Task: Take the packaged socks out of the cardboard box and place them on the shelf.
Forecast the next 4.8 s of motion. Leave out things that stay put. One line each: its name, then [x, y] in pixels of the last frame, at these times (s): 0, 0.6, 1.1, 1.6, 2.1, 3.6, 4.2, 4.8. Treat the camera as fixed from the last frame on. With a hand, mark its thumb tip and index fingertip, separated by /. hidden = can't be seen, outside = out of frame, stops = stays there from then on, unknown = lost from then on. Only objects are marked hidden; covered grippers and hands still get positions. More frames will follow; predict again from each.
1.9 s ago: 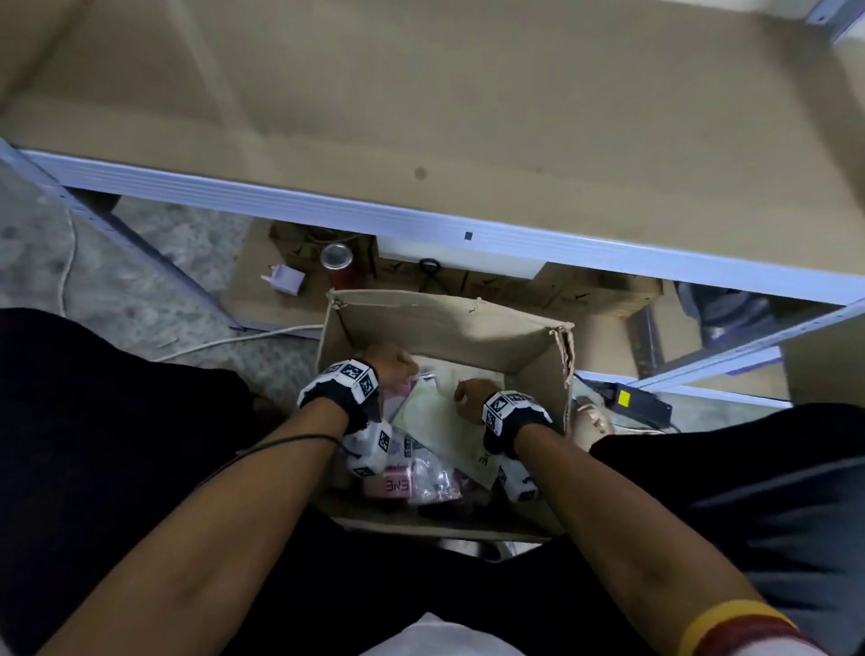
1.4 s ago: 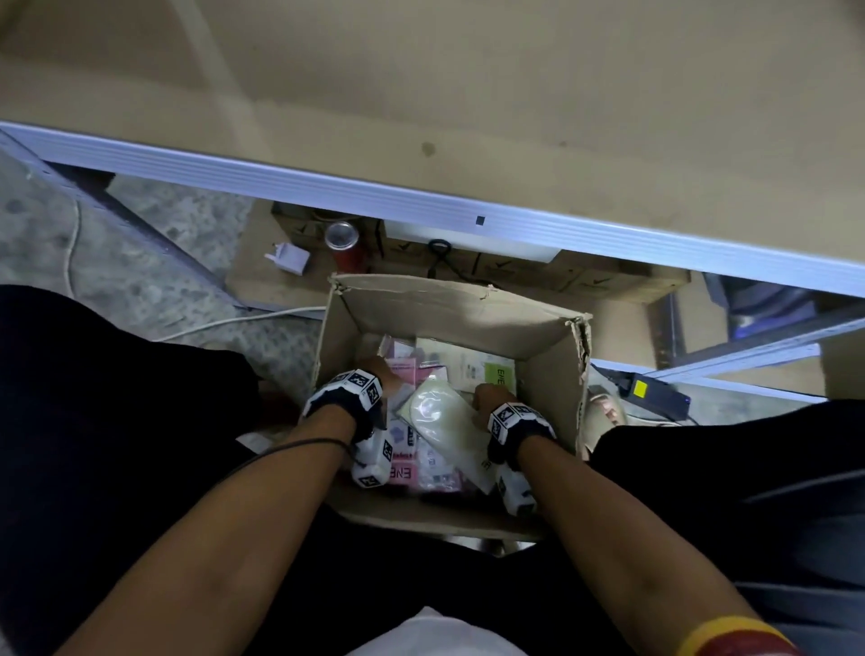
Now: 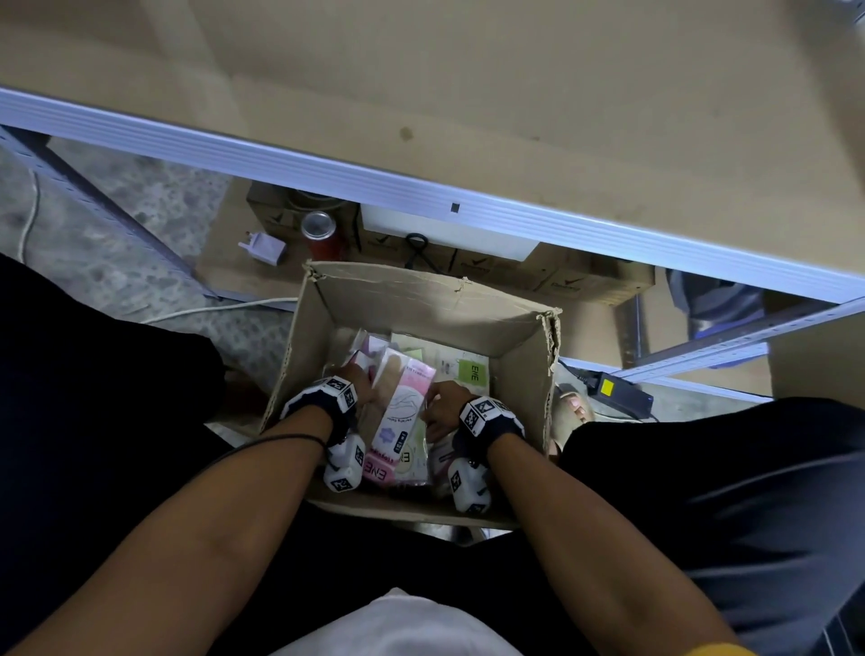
pink and beige ENE sock packs: [397, 417] [425, 407] [448, 385] [461, 337] [464, 341] [453, 361] [443, 363] [477, 313]
pink and white sock pack bundle: hidden [400, 435] [400, 435] [394, 375] [420, 421] [401, 439] [390, 445] [411, 439]
right hand: [423, 421]/[425, 412] [439, 403]/[441, 396] [469, 377]/[472, 378] [487, 339]/[491, 338] [484, 349]/[490, 345] [480, 370]/[481, 360] [473, 369]/[475, 355] [513, 348]/[516, 336]

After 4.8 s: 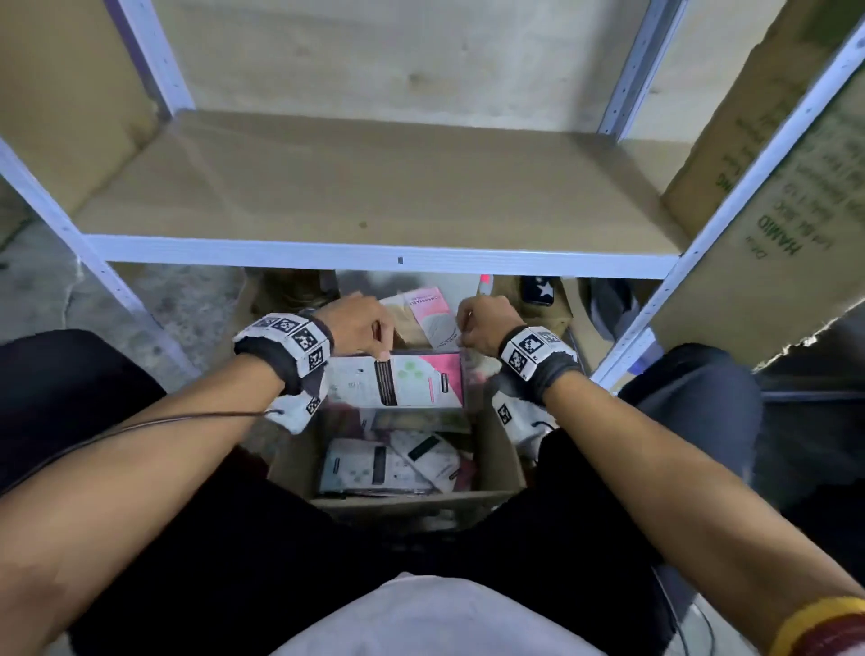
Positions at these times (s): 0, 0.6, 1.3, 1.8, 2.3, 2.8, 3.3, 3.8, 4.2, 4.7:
pink and beige ENE sock packs: [427, 319] [488, 237] [389, 180] [338, 162] [299, 150] [287, 150] [296, 154] stops
pink and white sock pack bundle: [392, 381] [383, 206] [305, 176] [258, 155] [226, 144] stops
left hand: [387, 357]/[384, 355] [345, 192]/[348, 192] [271, 165]/[280, 162] [244, 157]/[243, 144] [211, 149]/[212, 135] [223, 142]/[215, 128] [279, 144]/[285, 138] [397, 324]/[390, 336] [390, 380]/[387, 398] [379, 419]/[370, 430]
right hand: [460, 346]/[459, 335] [506, 246]/[515, 227] [415, 177]/[413, 171] [364, 159]/[364, 151] [326, 147]/[332, 138] [306, 134]/[316, 130] [368, 167]/[359, 164] [451, 335]/[445, 338] [426, 392]/[432, 398] [429, 425]/[437, 421]

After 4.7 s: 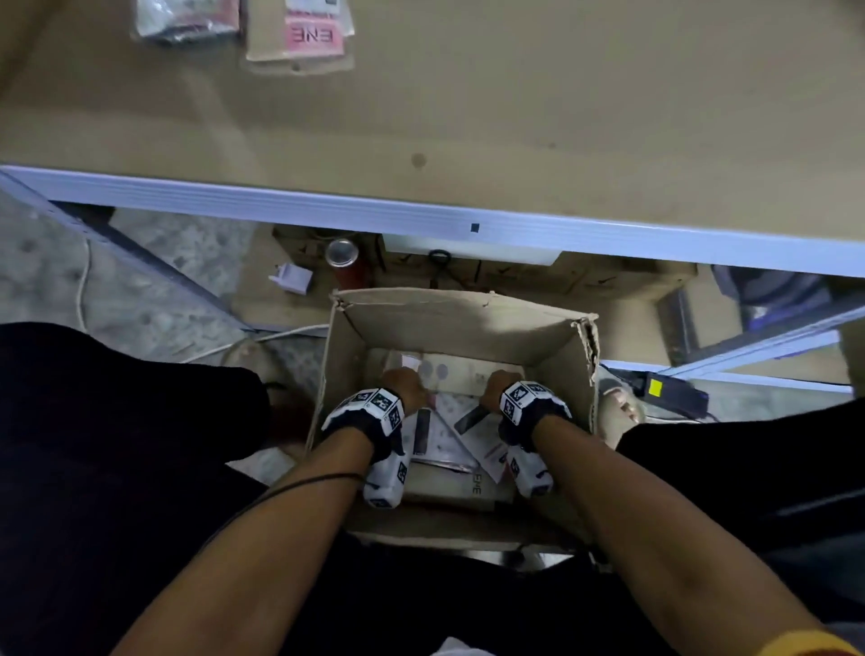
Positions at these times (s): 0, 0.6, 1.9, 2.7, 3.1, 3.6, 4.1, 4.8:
cream sock packs with green label: [462, 375] [462, 375] [448, 402] [471, 430] [476, 399] [463, 376] [462, 375] [472, 357]
teal and white sock pack: [427, 433] [427, 433] [427, 433] [427, 433] [427, 433] [436, 454] [435, 449] [434, 432]
left hand: [424, 392]/[413, 399] [422, 367]/[415, 375] [402, 364]/[405, 365] [413, 393]/[417, 380] [407, 405]/[415, 394] [416, 428]/[414, 419] [409, 413]/[413, 416] [426, 390]/[430, 395]
right hand: [483, 402]/[493, 394] [487, 420]/[499, 394] [501, 424]/[503, 424] [492, 413]/[490, 417] [498, 392]/[506, 386] [492, 378]/[493, 368] [495, 378]/[494, 369] [499, 332]/[491, 323]

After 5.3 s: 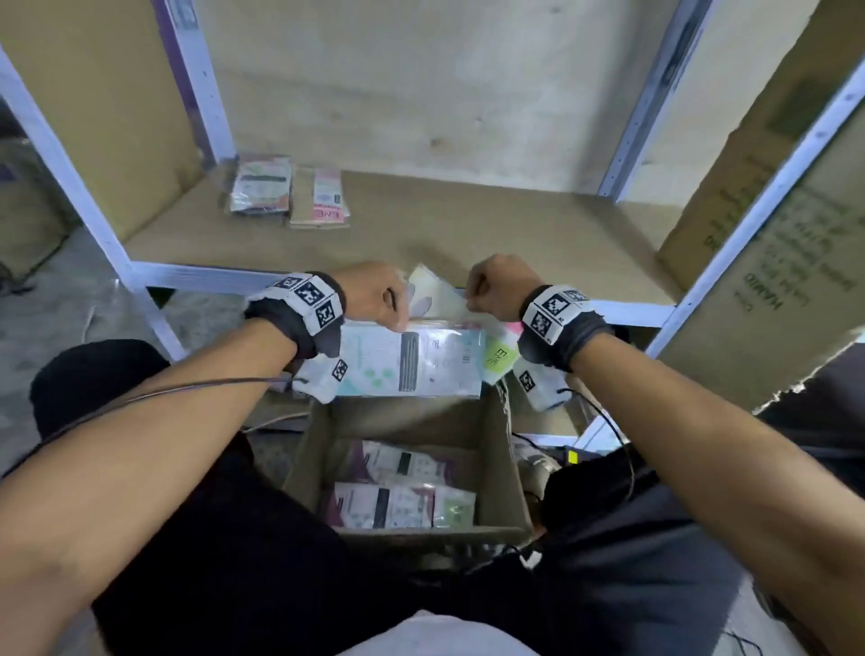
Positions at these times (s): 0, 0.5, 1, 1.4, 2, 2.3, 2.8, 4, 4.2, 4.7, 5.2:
cream sock packs with green label: [453, 308] [477, 221] [392, 189] [333, 181] [315, 192] stops
teal and white sock pack: [406, 360] [382, 202] [307, 152] [258, 174] stops
magenta and white sock packs: [385, 507] [385, 507] [385, 507] [385, 507] [385, 507] [385, 507] [385, 507] [385, 507] [385, 507] [385, 507] [409, 499]
left hand: [394, 327]/[403, 329] [343, 189]/[350, 191] [284, 161]/[289, 171] [233, 169]/[223, 183] [249, 162]/[238, 183] [250, 160]/[247, 162] [364, 261]/[362, 272] [369, 447]/[360, 443] [370, 449]/[365, 458] stops
right hand: [474, 305]/[468, 302] [503, 208]/[509, 206] [420, 184]/[421, 183] [359, 177]/[361, 174] [342, 174]/[349, 182] [371, 189]/[369, 184] [437, 288]/[435, 287] [406, 452]/[409, 456] [402, 469]/[403, 466] [410, 483]/[404, 460] [434, 484]/[430, 463]

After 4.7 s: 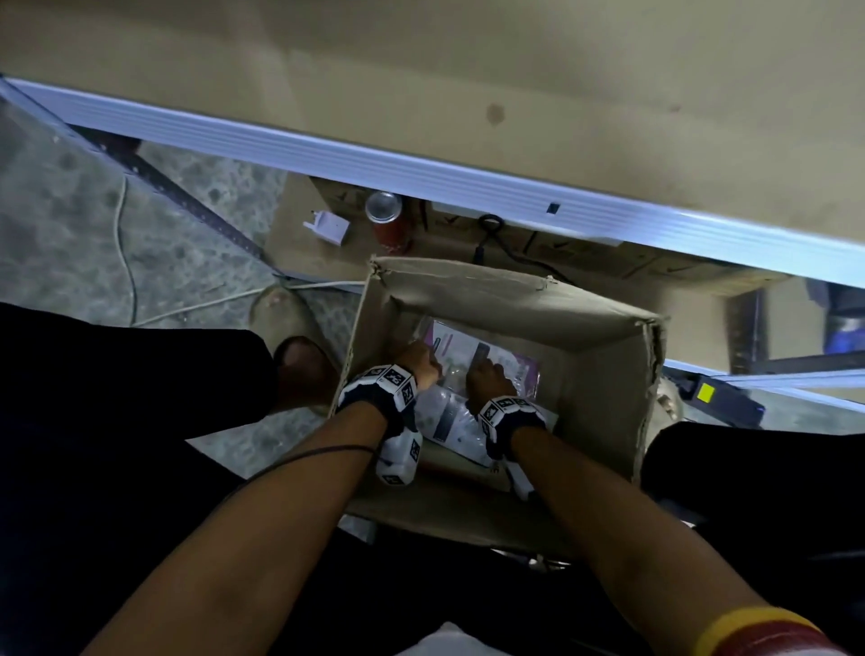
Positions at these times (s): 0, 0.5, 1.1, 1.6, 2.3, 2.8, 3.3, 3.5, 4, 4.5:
magenta and white sock packs: [450, 422] [478, 415] [486, 390] [504, 371] [505, 370] [499, 369] [511, 388] [555, 390] [699, 286] outside
green and pink ENE sock pack: [453, 464] [453, 464] [453, 464] [453, 464] [489, 463] [478, 477] [446, 510] [436, 509] [385, 44] outside
left hand: [434, 365]/[432, 367] [431, 360]/[428, 364] [429, 404]/[426, 379] [437, 419]/[441, 388] [449, 413]/[456, 405] [443, 406]/[446, 404] [430, 359]/[436, 362] [402, 307]/[424, 325] outside outside
right hand: [482, 399]/[479, 364] [512, 407]/[511, 373] [522, 381]/[524, 366] [541, 367]/[538, 360] [542, 369]/[540, 362] [540, 358]/[539, 349] [561, 355]/[558, 343] [596, 347]/[580, 331] [811, 128]/[831, 107] outside

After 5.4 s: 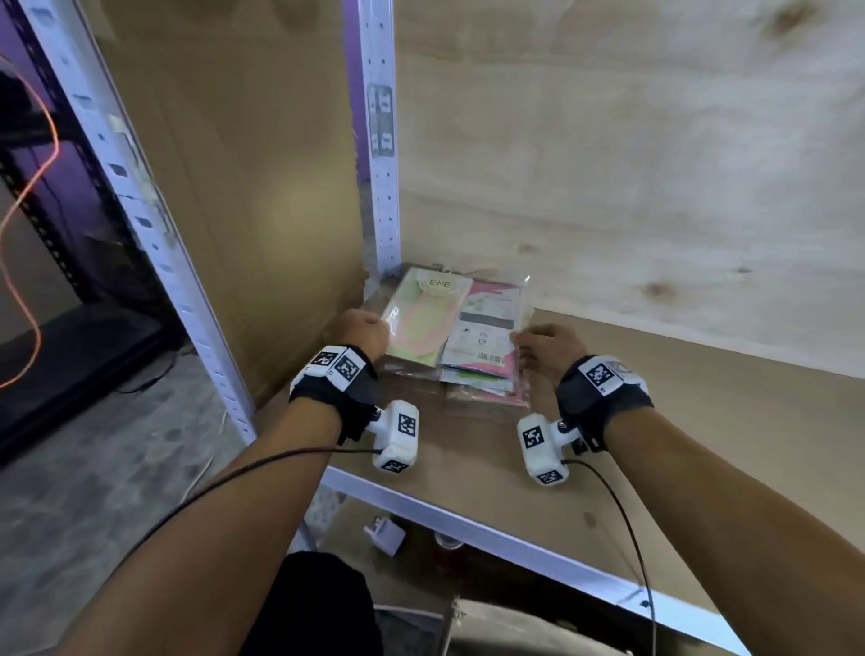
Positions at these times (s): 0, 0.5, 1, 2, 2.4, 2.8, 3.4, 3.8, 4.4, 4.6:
magenta and white sock packs: [484, 329] [492, 359] [492, 359] [492, 359] hidden hidden hidden hidden hidden hidden
green and pink ENE sock pack: [423, 317] [428, 351] [428, 351] [428, 351] hidden hidden hidden hidden hidden hidden
left hand: [379, 333]/[391, 335] [424, 334]/[423, 332] [585, 583]/[591, 618] outside outside outside outside outside outside outside
right hand: [513, 339]/[518, 339] [584, 389]/[583, 377] outside outside outside outside outside outside outside outside

